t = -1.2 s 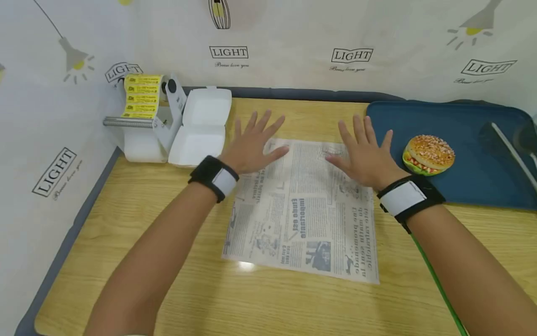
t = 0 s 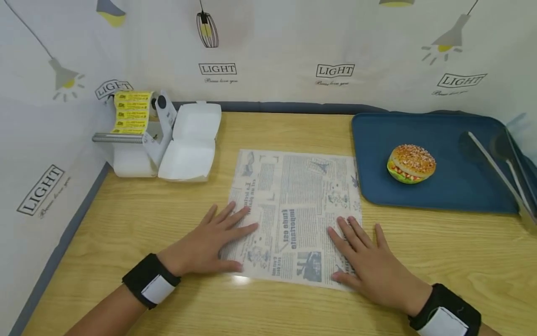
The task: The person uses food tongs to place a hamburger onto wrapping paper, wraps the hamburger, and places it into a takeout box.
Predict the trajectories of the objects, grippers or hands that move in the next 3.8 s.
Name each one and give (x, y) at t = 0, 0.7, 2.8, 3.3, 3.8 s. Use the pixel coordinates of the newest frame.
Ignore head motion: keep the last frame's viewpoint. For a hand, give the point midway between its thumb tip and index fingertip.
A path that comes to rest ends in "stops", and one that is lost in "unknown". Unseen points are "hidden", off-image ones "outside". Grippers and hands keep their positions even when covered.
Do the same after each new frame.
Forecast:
sesame bun hamburger: (411, 164) (411, 164) (397, 165) (399, 166) (339, 175)
metal food tongs: (507, 175) (507, 175) (448, 191) (451, 198) (395, 199)

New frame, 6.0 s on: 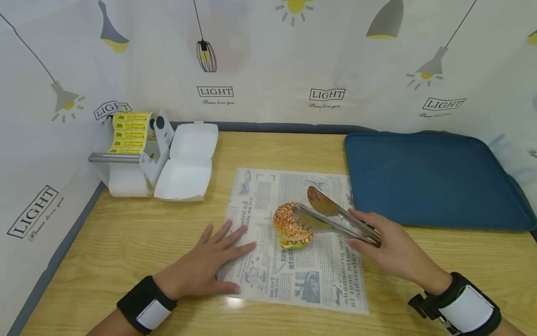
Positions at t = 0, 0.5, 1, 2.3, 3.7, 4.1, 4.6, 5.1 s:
metal food tongs: (346, 224) (420, 187) (486, 189) (484, 204) stops
right hand: (345, 222) (415, 187) (478, 190) (343, 256) (347, 248) (346, 247) (352, 244) (355, 244)

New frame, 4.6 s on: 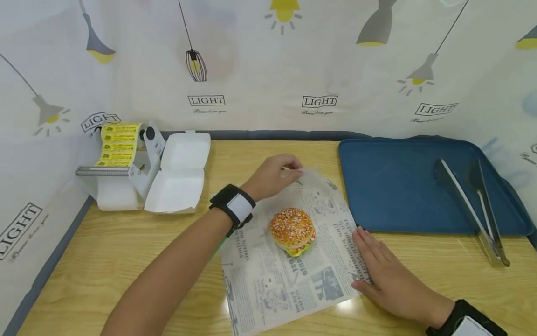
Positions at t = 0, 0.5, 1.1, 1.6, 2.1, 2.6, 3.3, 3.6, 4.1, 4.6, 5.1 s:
sesame bun hamburger: (293, 231) (293, 231) (301, 250) (303, 255) (304, 258) (307, 259) (309, 257) (309, 258) hidden hidden hidden
newsprint wrapping paper: (289, 248) (287, 255) (288, 257) (292, 261) (293, 263) (293, 264) (295, 261) (295, 262) (300, 246) stops
left hand: (301, 174) (279, 219) (272, 239) (286, 249) (294, 245) (296, 247) (290, 254) (290, 252) (292, 245) (296, 227) (295, 215)
right hand: (348, 253) (351, 253) (357, 248) (362, 242) (348, 254) (293, 319) (302, 298) (302, 300) (307, 250) (308, 228) (310, 230)

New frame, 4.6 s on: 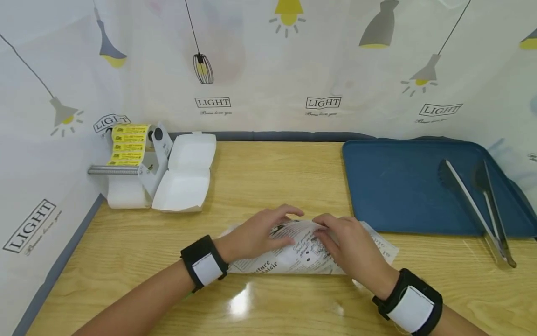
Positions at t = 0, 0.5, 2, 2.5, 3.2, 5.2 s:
newsprint wrapping paper: (304, 249) (304, 246) (311, 249) (312, 250) stops
left hand: (299, 225) (298, 214) (310, 244) (314, 248) stops
right hand: (312, 227) (313, 229) (357, 226) (384, 253) (382, 253) (356, 243)

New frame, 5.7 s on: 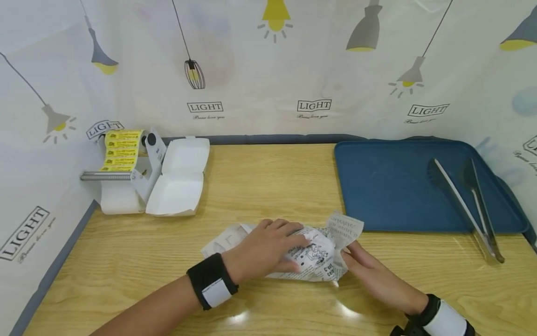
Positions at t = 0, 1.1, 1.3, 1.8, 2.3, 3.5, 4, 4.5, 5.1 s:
newsprint wrapping paper: (302, 252) (290, 250) (290, 250) (290, 251) (292, 253) (291, 258) (290, 261) (288, 264) (287, 265)
left hand: (305, 252) (298, 233) (299, 242) (298, 242) (300, 243) (299, 246) (298, 247) (297, 249) (302, 254)
right hand: (334, 233) (306, 241) (306, 242) (312, 249) (329, 273) (336, 284) (341, 284) (334, 247) (318, 231)

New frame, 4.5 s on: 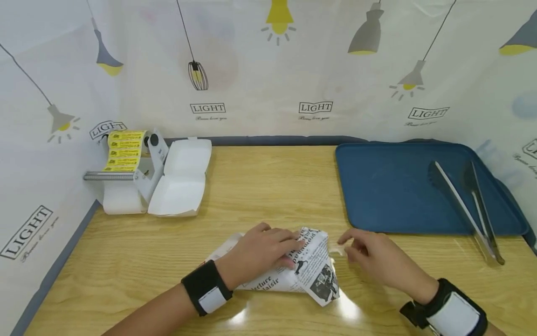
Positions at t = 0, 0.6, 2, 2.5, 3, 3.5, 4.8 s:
newsprint wrapping paper: (290, 264) (289, 265) (288, 266) (288, 267) (280, 265) (278, 266) (295, 267)
left hand: (300, 250) (304, 254) (303, 255) (303, 255) (239, 228) (225, 252) (285, 225)
right hand: (336, 248) (320, 232) (308, 260) stops

